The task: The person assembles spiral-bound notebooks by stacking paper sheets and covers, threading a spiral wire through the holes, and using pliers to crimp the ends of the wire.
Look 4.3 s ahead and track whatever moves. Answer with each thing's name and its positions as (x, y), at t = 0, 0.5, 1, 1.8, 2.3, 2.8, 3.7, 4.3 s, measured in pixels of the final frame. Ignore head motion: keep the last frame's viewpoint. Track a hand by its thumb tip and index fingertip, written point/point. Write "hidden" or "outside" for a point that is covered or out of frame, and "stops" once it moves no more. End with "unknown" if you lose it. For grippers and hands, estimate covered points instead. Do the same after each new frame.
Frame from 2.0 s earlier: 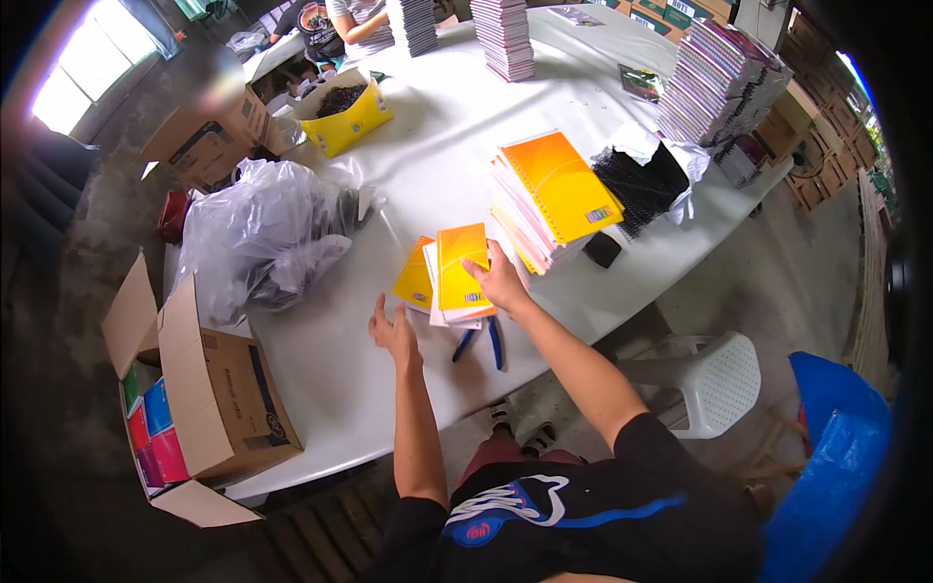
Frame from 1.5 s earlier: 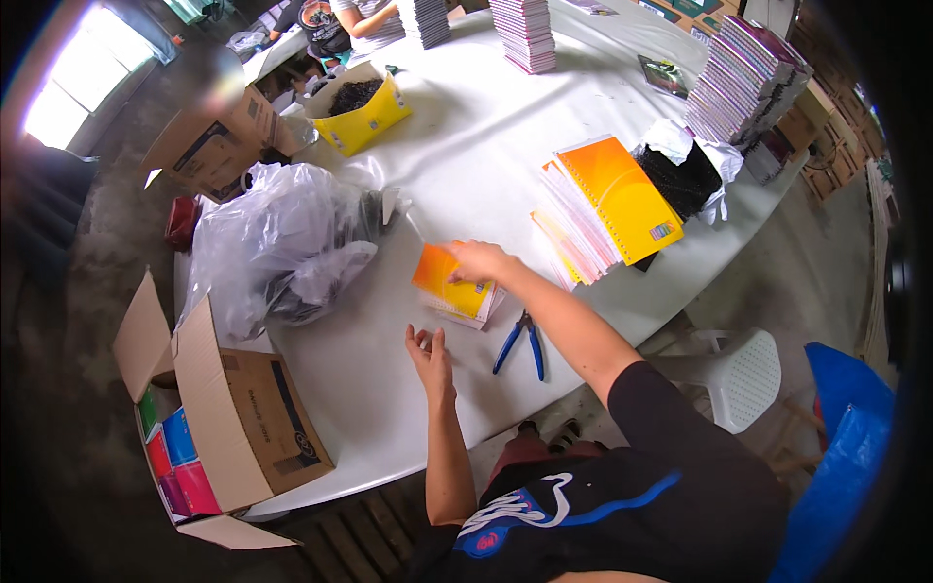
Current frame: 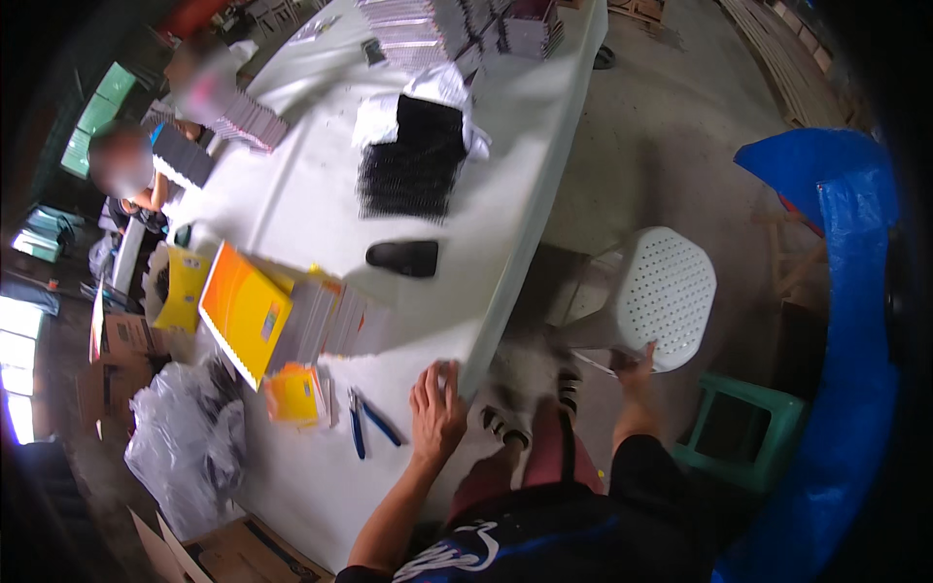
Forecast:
white plastic stool: (656, 300) (600, 375) (611, 361) (330, 455) hidden hidden hidden hidden
blue-handled pliers: (364, 417) (364, 417) (364, 417) (364, 417) (364, 417) (364, 417) (360, 421) (351, 462)
tall stack of yellow unbound notebooks: (281, 313) (281, 313) (281, 313) (281, 313) (281, 313) (281, 313) (291, 279) (266, 250)
left hand: (456, 401)/(451, 364) (460, 398)/(453, 361) (470, 391)/(465, 359) (482, 398)/(479, 365) (478, 395)/(467, 356) (449, 397)/(424, 380) (387, 420)/(352, 432) (379, 465)/(339, 466)
right hand: (653, 342)/(631, 337) (565, 433)/(560, 423) (567, 396)/(558, 367) outside/(332, 383) (422, 576)/outside (716, 367)/(695, 405) (373, 336)/(355, 290) (349, 296)/(332, 253)

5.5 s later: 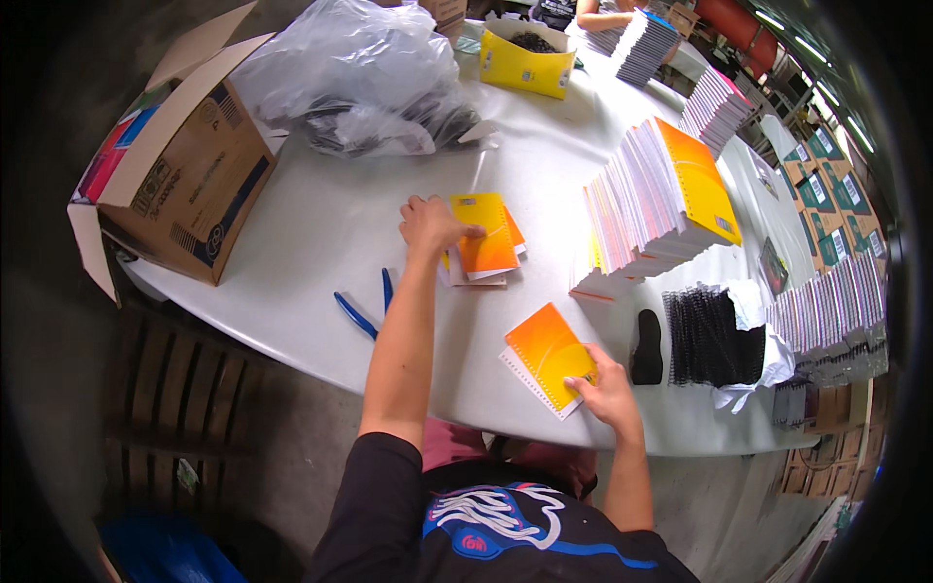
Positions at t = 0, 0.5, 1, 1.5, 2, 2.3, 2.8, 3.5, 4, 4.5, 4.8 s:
yellow-orange unbound notebook: (481, 233) (478, 230) (459, 230) (429, 326) (448, 344) (471, 346) (485, 340) (289, 276) (304, 286) stops
yellow-orange unbound notebook: (513, 236) (513, 236) (513, 236) (513, 236) (513, 236) (513, 236) (513, 236) (513, 236) (486, 263) (492, 336) (492, 336)
bundle of white punched pages: hidden hidden hidden hidden hidden hidden hidden hidden (463, 223) (495, 252) (481, 272)
left hand: (476, 234)/(438, 212) (472, 232)/(453, 180) (465, 234)/(427, 179) (385, 315)/(409, 296) (435, 338)/(402, 288) (448, 334)/(370, 287) (484, 328)/(410, 293) (276, 268)/(259, 266) (435, 232)/(425, 212) (461, 272)/(456, 238) (452, 289)/(453, 242)
right hand: (569, 377)/(578, 345) (511, 297)/(532, 248) (493, 266)/(491, 247) (476, 353)/(467, 327) (463, 373)/(471, 334) (489, 369)/(490, 334) (494, 364)/(514, 305) (495, 240)/(507, 198) (526, 270)/(534, 224) (515, 279)/(536, 222) (503, 283)/(516, 231)

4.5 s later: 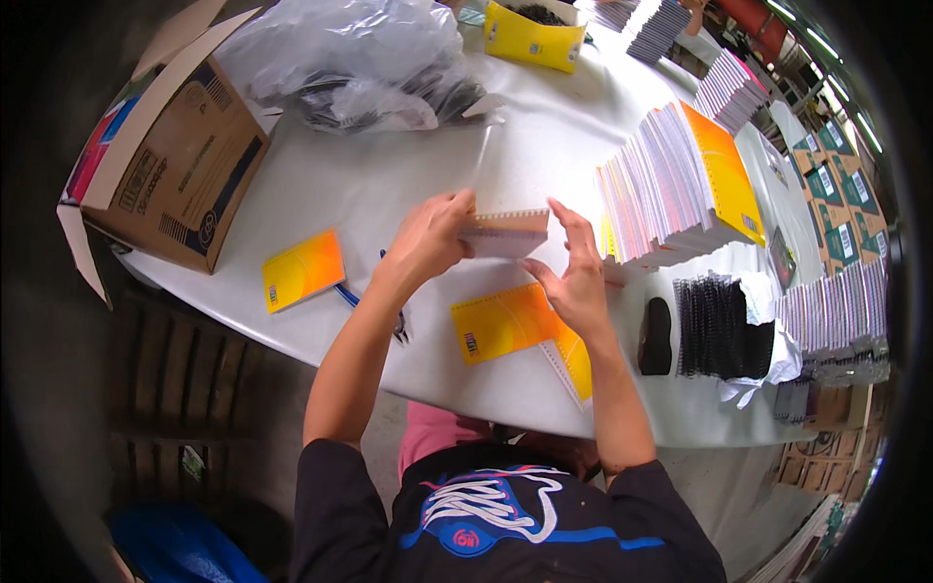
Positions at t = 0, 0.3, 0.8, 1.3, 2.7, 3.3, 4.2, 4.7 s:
yellow-orange unbound notebook: (504, 322) (504, 322) (504, 322) (504, 322) (504, 322) (504, 322) (486, 324) (453, 243)
bundle of white punched pages: (504, 233) (490, 255) (474, 262) (475, 268) (475, 259) (549, 259) (493, 306) (547, 260)
left hand: (468, 254)/(463, 218) (459, 272)/(459, 223) (451, 293)/(444, 241) (461, 291)/(427, 242) (445, 264)/(425, 240) (490, 292)/(463, 249) (466, 319)/(454, 314) (425, 253)/(406, 234)
right hand: (526, 262)/(549, 202) (513, 266)/(527, 212) (513, 276)/(505, 240) (515, 282)/(509, 250) (513, 233)/(505, 214) (585, 255)/(579, 236) (514, 295)/(499, 282) (570, 261)/(568, 244)

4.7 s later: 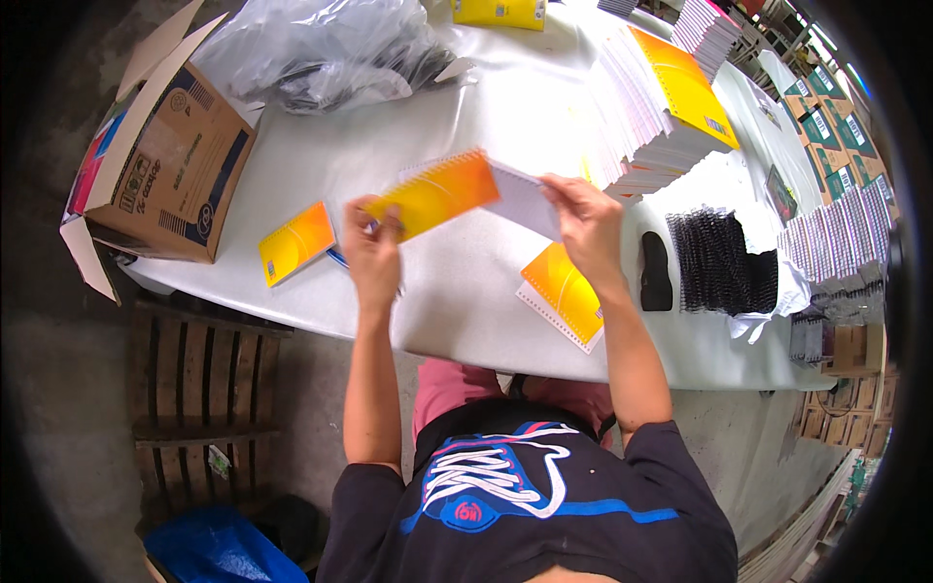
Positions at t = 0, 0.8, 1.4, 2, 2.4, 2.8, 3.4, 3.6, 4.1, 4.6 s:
yellow-orange unbound notebook: (566, 291) (566, 291) (529, 280) (578, 299) (549, 304) (542, 282) (553, 279) (529, 272) (575, 297) (555, 301)
bundle of white punched pages: (522, 198) (635, 278) (623, 272) (567, 260) (541, 267) hidden hidden hidden hidden hidden
left hand: (405, 208)/(385, 193) (538, 304)/(524, 247) (496, 282)/(485, 225) (564, 294)/(571, 276) (536, 307)/(486, 226) (525, 292)/(524, 245) (540, 281)/(549, 252) (519, 258)/(492, 214) (309, 241)/(276, 211) (303, 262)/(273, 234)
right hand: (546, 197)/(542, 181) (664, 289)/(669, 275) (653, 283)/(658, 269) (578, 268)/(579, 258) (568, 280)/(570, 266) (555, 293)/(570, 240) (562, 279)/(574, 242) (572, 265)/(587, 231) (611, 286)/(618, 256) (602, 284)/(622, 242)

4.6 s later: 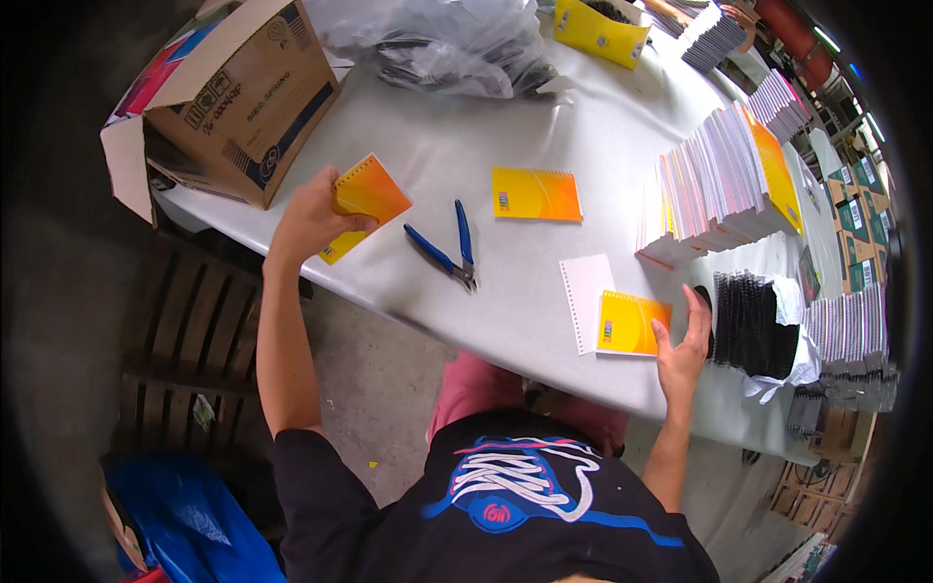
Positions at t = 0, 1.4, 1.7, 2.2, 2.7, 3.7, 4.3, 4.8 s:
yellow-orange unbound notebook: (360, 207) (528, 254) stops
bundle of white punched pages: hidden (534, 305) (526, 304) (532, 303) (533, 309) (528, 315) (533, 319) (527, 281)
thin bundle of lined pages: hidden hidden hidden hidden hidden (527, 300) (529, 297) (673, 317)
left hand: (377, 231)/(350, 194) (518, 327)/(507, 280) (516, 331)/(501, 283) (517, 339)/(500, 284) (513, 335)/(512, 296) (497, 323)/(530, 313) (498, 324)/(533, 320) (485, 296)/(500, 245)
right hand: (654, 323)/(681, 289) (583, 234)/(577, 224) (570, 320)/(574, 287) (576, 328)/(564, 312) (572, 318)/(573, 296) (564, 312)/(565, 296) (558, 300)/(559, 286) (703, 314)/(704, 301)

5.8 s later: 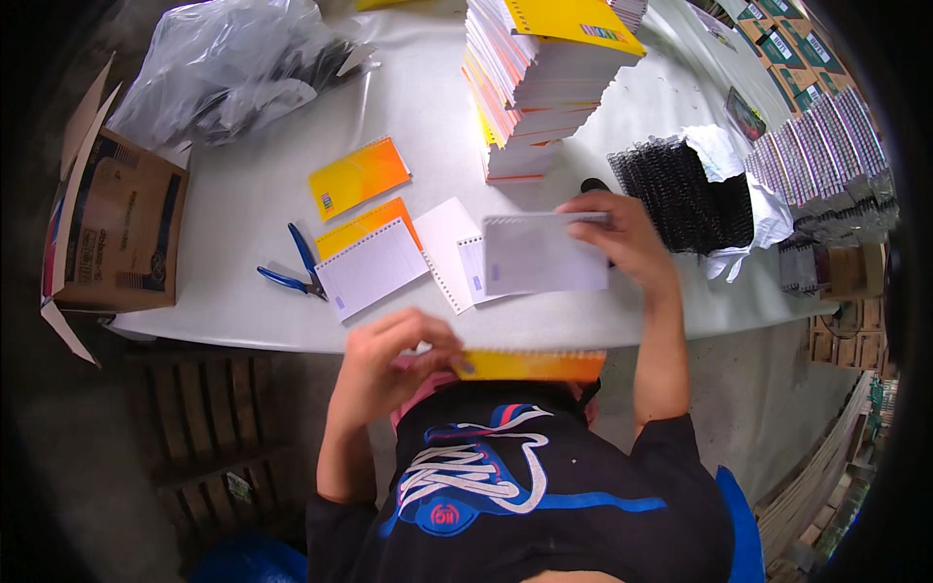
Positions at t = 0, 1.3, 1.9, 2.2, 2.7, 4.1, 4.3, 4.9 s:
yellow-orange unbound notebook: (528, 364) (525, 307) (508, 300) (517, 296) (506, 310) (499, 319) (499, 320) (510, 316)
black spiral wire: hidden hidden hidden hidden (638, 154) (578, 323) (578, 322) (598, 329)
left hand: (451, 344)/(452, 331) (490, 325)/(503, 296) (534, 311)/(524, 295) (565, 307)/(529, 291) (565, 315)/(523, 306) (555, 324)/(509, 315) (553, 324)/(508, 317) (541, 329)/(511, 308)
right hand: (573, 233)/(565, 212) (544, 320)/(553, 268) (616, 248)/(617, 224) (635, 182)/(639, 179) (661, 183)/(646, 146) (578, 318)/(563, 318) (579, 314)/(562, 311) (573, 328)/(572, 310)

